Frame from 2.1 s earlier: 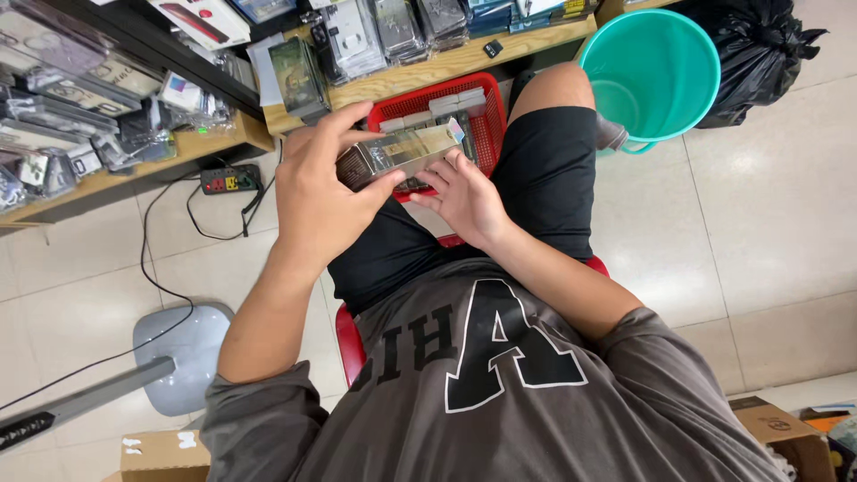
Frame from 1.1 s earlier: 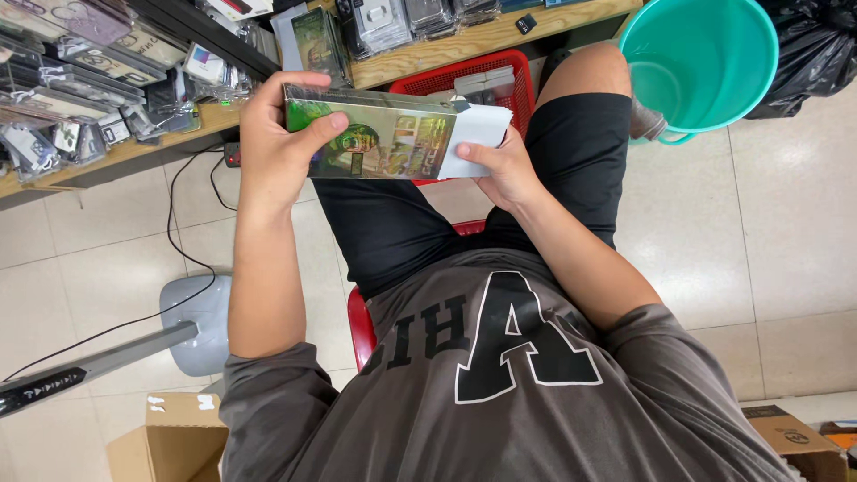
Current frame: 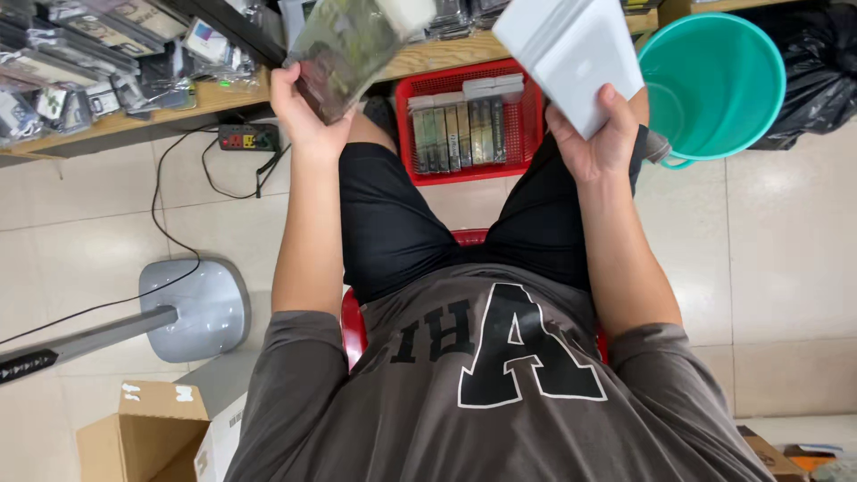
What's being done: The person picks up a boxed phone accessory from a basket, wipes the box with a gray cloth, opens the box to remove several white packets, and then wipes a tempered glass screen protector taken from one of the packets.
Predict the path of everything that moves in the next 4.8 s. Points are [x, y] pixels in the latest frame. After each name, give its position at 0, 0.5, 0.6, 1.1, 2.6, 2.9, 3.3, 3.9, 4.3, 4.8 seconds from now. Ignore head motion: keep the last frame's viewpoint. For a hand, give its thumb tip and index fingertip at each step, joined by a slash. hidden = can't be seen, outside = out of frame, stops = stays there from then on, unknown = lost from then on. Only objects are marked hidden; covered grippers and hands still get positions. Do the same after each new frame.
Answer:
green printed accessory box: [351, 47] [486, 127] [486, 129] hidden hidden hidden hidden hidden hidden hidden
stack of white packets: [569, 56] [550, 25] [543, 23] [524, 32] [476, 22] [477, 25] [470, 24] outside outside outside
left hand: [302, 63]/[314, 50] [484, 128]/[472, 127] [495, 134]/[478, 129] [518, 112]/[513, 117] outside/[510, 10] [456, 2]/[507, 13] [472, 30]/[490, 17] outside outside outside/[440, 2]
right hand: [601, 88]/[598, 61] [593, 49]/[600, 42] [589, 46]/[596, 34] [565, 43]/[573, 25] outside outside outside outside outside outside

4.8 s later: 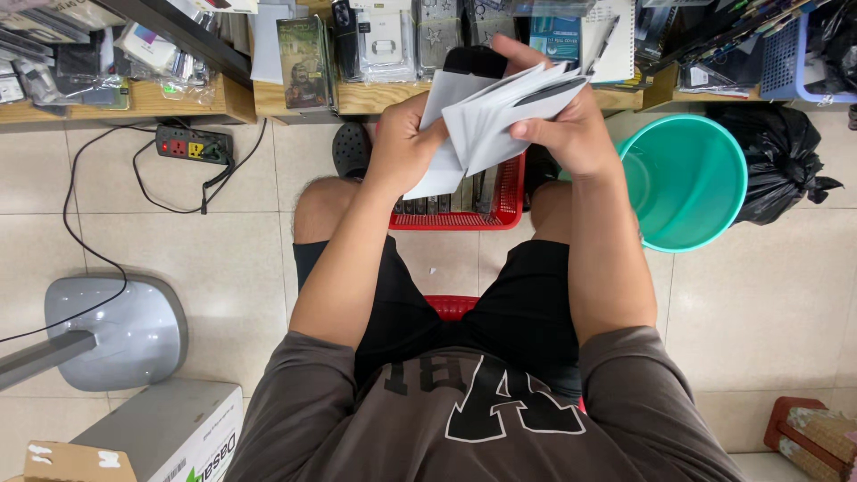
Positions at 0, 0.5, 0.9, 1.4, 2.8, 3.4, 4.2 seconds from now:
stack of white packets: [485, 123] [472, 123] [472, 116] [459, 105] [441, 82] stops
single white packet: hidden hidden hidden hidden [455, 84] [479, 85] [491, 85]
left hand: [460, 115]/[458, 119] [452, 111]/[457, 105] [442, 116]/[449, 113] [419, 83]/[424, 71] [433, 115]/[436, 90] [434, 106]/[428, 74] [434, 104]/[425, 68]
right hand: [513, 129]/[501, 46] [486, 136]/[474, 87] [483, 116]/[481, 94] [480, 89]/[475, 76] [459, 118]/[450, 123] [474, 113]/[479, 98] [479, 114]/[480, 93]

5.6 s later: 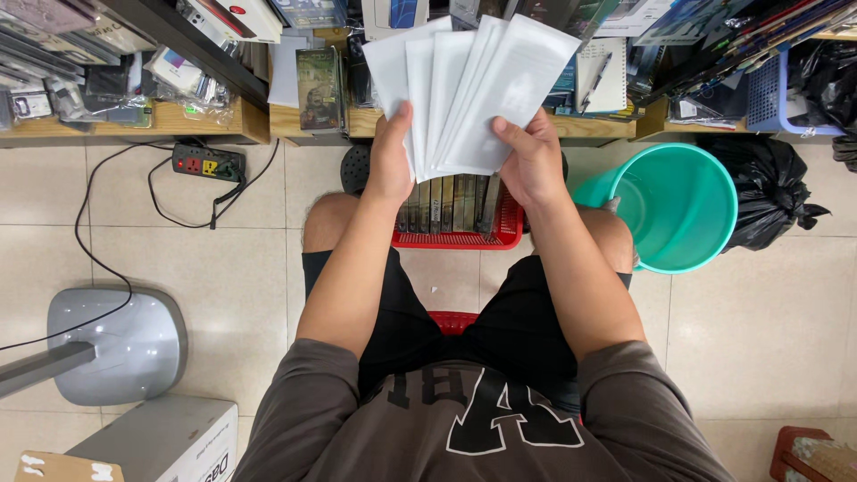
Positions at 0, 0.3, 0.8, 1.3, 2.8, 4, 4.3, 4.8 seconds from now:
stack of white packets: [466, 94] [485, 92] [479, 86] [442, 101] [410, 196] [412, 204] stops
single white packet: [512, 94] [523, 90] [530, 80] [490, 99] [529, 93] [437, 105] [434, 100] [431, 106]
left hand: [410, 97]/[426, 95] [419, 107]/[445, 111] [443, 121]/[446, 103] [443, 109]/[424, 78] [411, 196]/[390, 181] [428, 68]/[423, 76] [431, 77]/[428, 83] [428, 78]/[423, 87]
right hand: [497, 116]/[506, 103] [506, 112]/[515, 97] [518, 103]/[514, 85] [484, 123]/[479, 103] [541, 81]/[542, 72] [452, 159]/[468, 108] [449, 162]/[464, 118] [445, 161]/[442, 148]

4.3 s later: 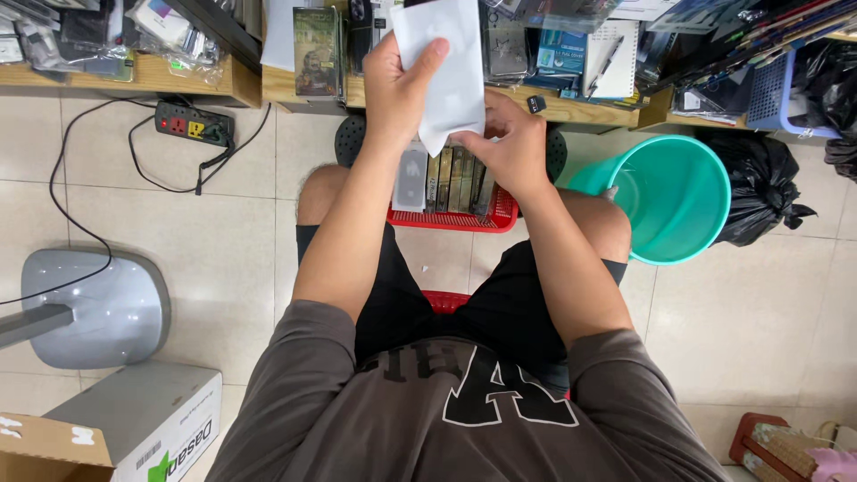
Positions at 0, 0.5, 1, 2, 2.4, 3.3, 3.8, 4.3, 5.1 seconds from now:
single white packet: [443, 70] [439, 76] [449, 80] [498, 182] [479, 172] [487, 130] [485, 121] [430, 86] [467, 101]
black tempered glass screen protector: hidden hidden hidden [592, 90] [530, 107] [491, 124] [490, 114] [435, 76] [468, 96]
left hand: [443, 44]/[439, 51] [440, 44]/[433, 54] [452, 52]/[445, 57] [516, 143]/[519, 157] [471, 97]/[521, 104] [463, 92]/[520, 104] [462, 83]/[515, 77] [393, 51]/[468, 56] [434, 68]/[492, 77]
right hand: [453, 137]/[472, 91] [450, 136]/[446, 122] [456, 134]/[453, 126] [671, 51]/[607, 26] [603, 55]/[563, 18] [587, 86]/[549, 38] [537, 118]/[495, 84] [464, 155]/[437, 142] [533, 106]/[540, 76]

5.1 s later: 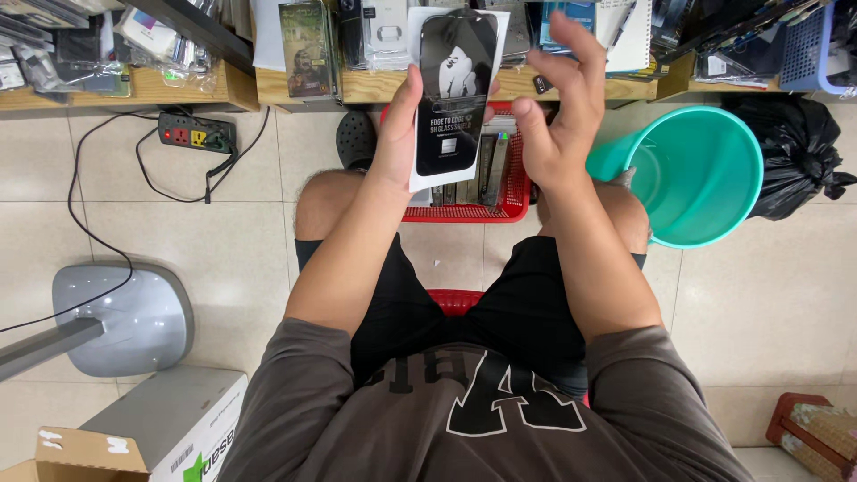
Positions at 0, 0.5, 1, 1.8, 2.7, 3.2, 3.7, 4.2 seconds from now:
single white packet: [453, 99] [465, 120] [419, 92] [402, 83] [469, 130] [466, 130] [454, 113] [403, 79]
black tempered glass screen protector: [454, 94] [475, 112] [424, 78] [406, 71] [480, 120] [477, 121] [460, 104] [408, 68]
left hand: [413, 67]/[479, 69] [452, 84]/[490, 71] [378, 50]/[449, 49] [355, 46]/[442, 46] [455, 99]/[489, 67] [446, 102]/[474, 81] [423, 72]/[469, 55] [358, 44]/[433, 42]
right hand: [524, 100]/[531, 64] [467, 150]/[468, 59] [420, 207]/[393, 140] [419, 199]/[400, 142] [496, 143]/[497, 62] [509, 113]/[530, 17] [453, 167]/[438, 80] [425, 219]/[397, 156]

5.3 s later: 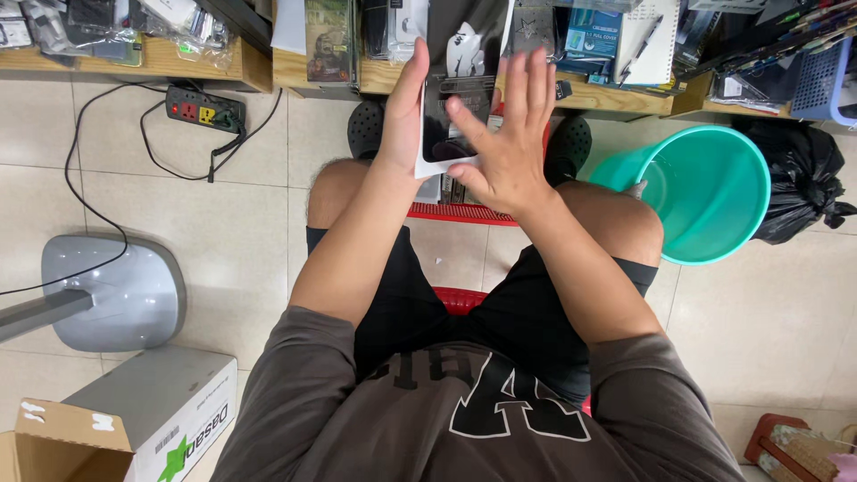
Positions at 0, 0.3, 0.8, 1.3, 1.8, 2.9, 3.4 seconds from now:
single white packet: [459, 86] [452, 80] [486, 107] [447, 81] [501, 125] [454, 82] [509, 138]
black tempered glass screen protector: [462, 75] [455, 69] [494, 101] [453, 73] [513, 116] [641, 91] [604, 95]
left hand: [419, 41]/[485, 46] [410, 39]/[486, 42] [465, 68]/[515, 68] [411, 38]/[482, 43] [486, 94]/[518, 69] [438, 50]/[448, 50] [495, 95]/[509, 92]
right hand: [453, 180]/[448, 108] [444, 198]/[433, 130] [492, 160]/[496, 78] [449, 214]/[433, 146] [524, 139]/[536, 45] [683, 107]/[607, 5] [627, 115]/outside

